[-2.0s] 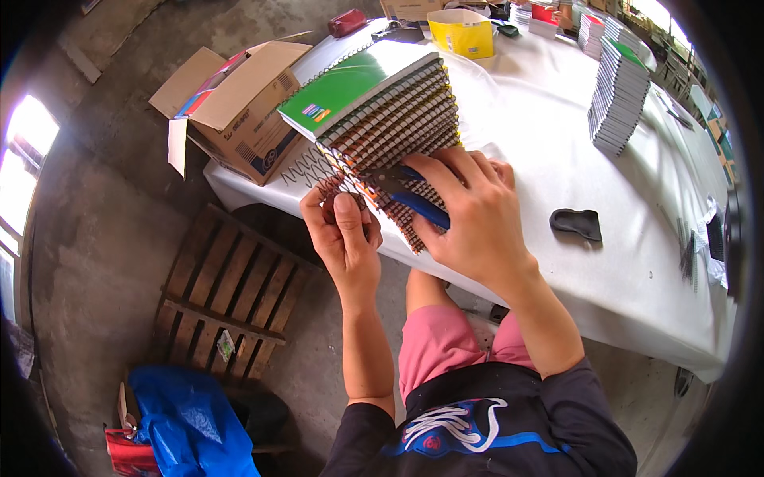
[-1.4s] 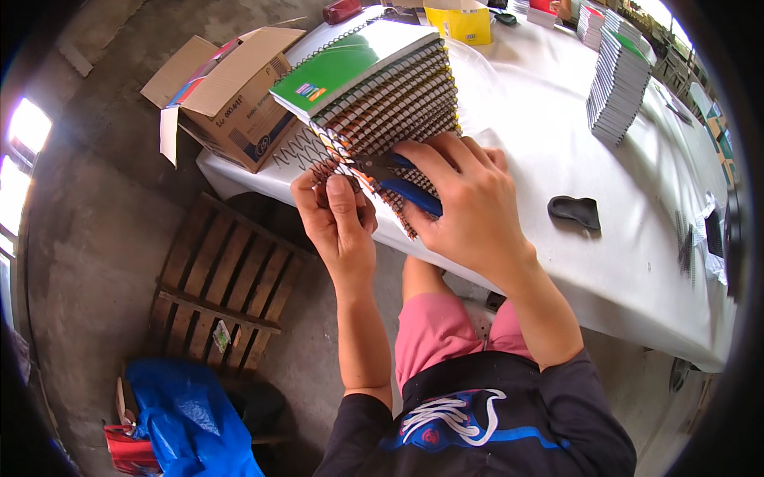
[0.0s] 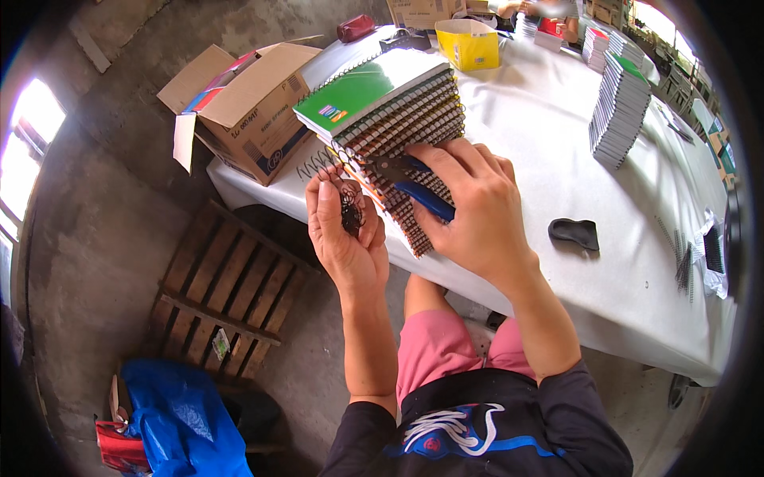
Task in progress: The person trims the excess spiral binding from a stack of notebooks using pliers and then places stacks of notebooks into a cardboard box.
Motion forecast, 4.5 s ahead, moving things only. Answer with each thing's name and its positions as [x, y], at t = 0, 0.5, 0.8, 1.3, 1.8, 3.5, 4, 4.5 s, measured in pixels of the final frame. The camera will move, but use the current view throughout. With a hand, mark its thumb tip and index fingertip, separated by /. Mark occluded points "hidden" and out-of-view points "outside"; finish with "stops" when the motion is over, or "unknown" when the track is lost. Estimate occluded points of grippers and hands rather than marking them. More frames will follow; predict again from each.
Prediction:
blue-handled pliers: [408, 181] [403, 180] [412, 169] [399, 179] [404, 171] [606, 195] [656, 281] [633, 281]
bunch of black spiral wire offcuts: [349, 211] [355, 202] [341, 213] [352, 206] [343, 213] [534, 168] [374, 127] [477, 101]
left hand: [319, 185]/[334, 167] [327, 181]/[344, 172] [317, 191]/[318, 171] [327, 180]/[334, 171] [315, 183]/[306, 154] [511, 167]/[519, 170] [398, 116]/[397, 124] [542, 147]/[531, 124]
right hand: [415, 200]/[417, 152] [414, 201]/[414, 160] [423, 197]/[421, 143] [410, 201]/[411, 160] [425, 196]/[415, 138] [589, 195]/[598, 174] [647, 280]/[653, 265] [623, 295]/[630, 261]

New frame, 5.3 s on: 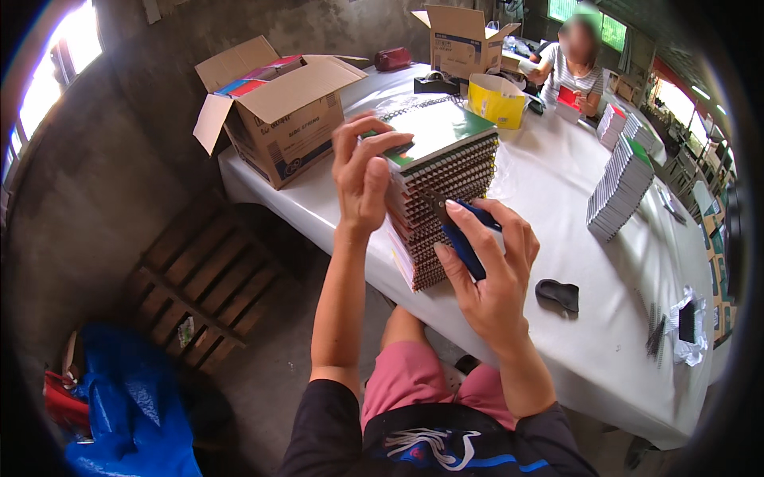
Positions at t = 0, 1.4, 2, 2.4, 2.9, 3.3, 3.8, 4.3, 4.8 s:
blue-handled pliers: [457, 225] [440, 233] [437, 229] [433, 229] [427, 237] [427, 240] [428, 244] [425, 249] [432, 250]
left hand: [382, 159]/[403, 134] [374, 159]/[395, 138] [370, 159]/[390, 137] [366, 160]/[386, 136] [367, 158]/[388, 135] [370, 163]/[391, 138] [364, 158]/[386, 134] [361, 155]/[385, 132] [351, 150]/[377, 124]
right hand: [443, 251]/[452, 211] [432, 245]/[445, 206] [433, 244]/[439, 209] [429, 244]/[428, 215] [423, 251]/[431, 217] [429, 252]/[428, 229] [423, 254]/[423, 228] [419, 259]/[429, 226] [425, 258]/[435, 231]

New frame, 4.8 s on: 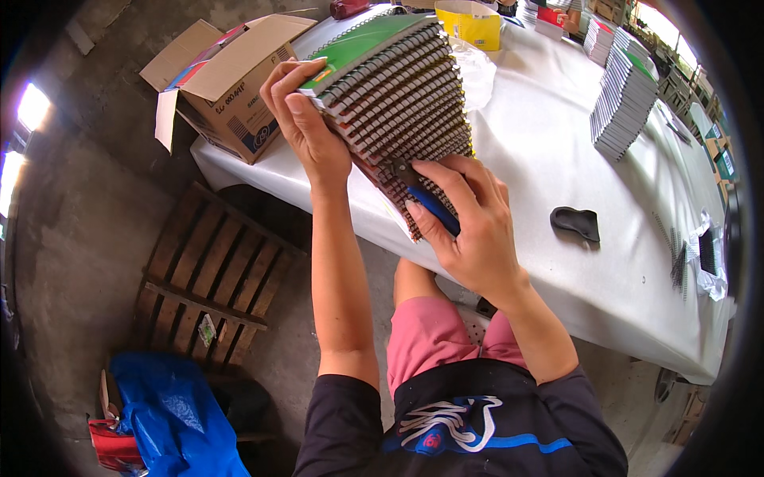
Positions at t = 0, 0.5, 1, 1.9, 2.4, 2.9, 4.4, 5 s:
blue-handled pliers: [423, 194] [411, 190] [418, 196] [418, 206] [414, 215] [418, 210] [422, 217] [421, 224]
left hand: [290, 98]/[322, 62] [291, 101]/[322, 64] [289, 98]/[323, 62] [287, 99]/[315, 63] [290, 99]/[324, 62] [278, 102]/[318, 63] [286, 97]/[304, 61] [271, 96]/[308, 61]
right hand: [416, 206]/[422, 171] [410, 205]/[401, 188] [412, 212]/[415, 176] [416, 216]/[419, 179] [419, 213]/[409, 206] [411, 225]/[413, 200] [419, 230]/[422, 202] [419, 235]/[424, 207]

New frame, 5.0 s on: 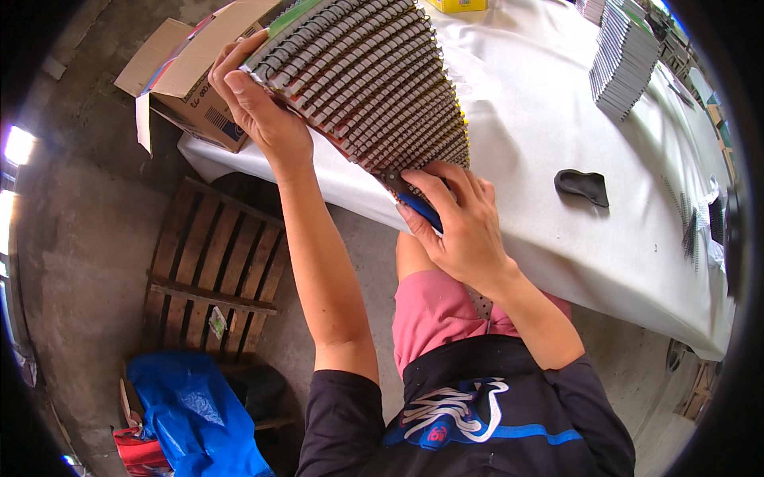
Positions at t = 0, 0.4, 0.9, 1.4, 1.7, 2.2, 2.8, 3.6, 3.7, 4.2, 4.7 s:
blue-handled pliers: [409, 198] [420, 209] [414, 202] [417, 197] [414, 195] [421, 202] [419, 218] [419, 209] [425, 219] [421, 214] [427, 216]
left hand: [220, 84]/[261, 39] [215, 83]/[263, 40] [213, 80]/[257, 40] [208, 82]/[250, 41] [207, 83]/[247, 42] [209, 83]/[252, 40] [204, 82]/[246, 41] [209, 80]/[227, 40] stops
right hand: [408, 210]/[411, 180] [412, 203]/[406, 200] [405, 217]/[404, 189] [417, 209]/[411, 176] [415, 209]/[406, 183] [415, 212]/[417, 189] [412, 222]/[408, 201] [413, 223]/[412, 209] [416, 219]/[414, 206] [417, 226]/[419, 205] [421, 228]/[425, 198]

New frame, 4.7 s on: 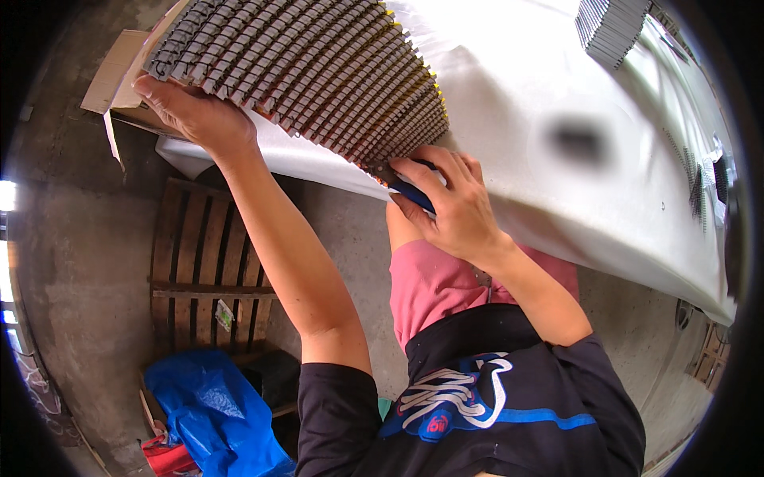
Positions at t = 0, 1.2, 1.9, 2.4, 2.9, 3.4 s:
blue-handled pliers: [405, 186] [407, 160] [406, 185] [408, 184] [410, 190] [410, 166]
right hand: [400, 200]/[399, 167] [412, 183]/[389, 164] [407, 200]/[401, 169] [403, 194]/[394, 169] [412, 202]/[405, 172] [413, 190]/[399, 170]

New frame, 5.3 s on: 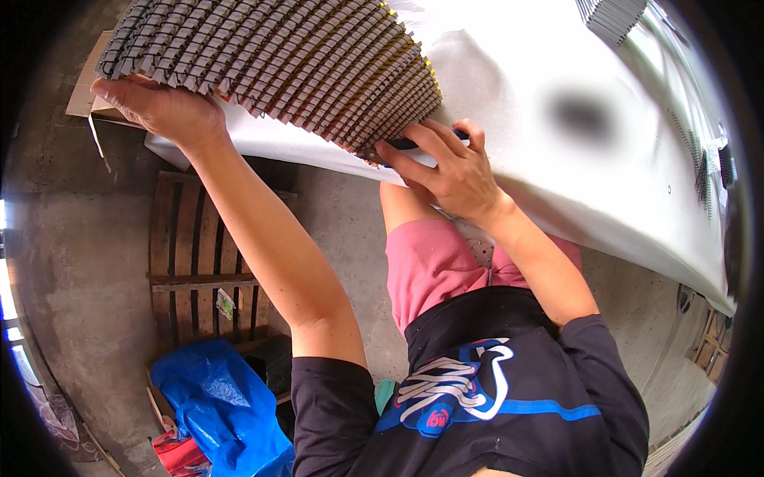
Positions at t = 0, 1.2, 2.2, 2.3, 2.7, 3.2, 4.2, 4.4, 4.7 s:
blue-handled pliers: [402, 144] [404, 145] [401, 169] [402, 170] [399, 172] [396, 186] [404, 184] [402, 182] [398, 181]
left hand: [91, 94]/[124, 40] [93, 99]/[130, 56] [92, 93]/[138, 74] [94, 91]/[138, 71] [93, 92]/[134, 49] [94, 95]/[120, 52] [93, 99]/[124, 53] [94, 97]/[125, 55] [95, 97]/[113, 56]
right hand: [408, 165]/[383, 154] [407, 161]/[383, 153] [402, 184]/[392, 152] [403, 185]/[391, 152] [401, 187]/[391, 156] [387, 200]/[387, 178] [402, 194]/[403, 168] [405, 193]/[402, 165] [399, 190]/[397, 167]

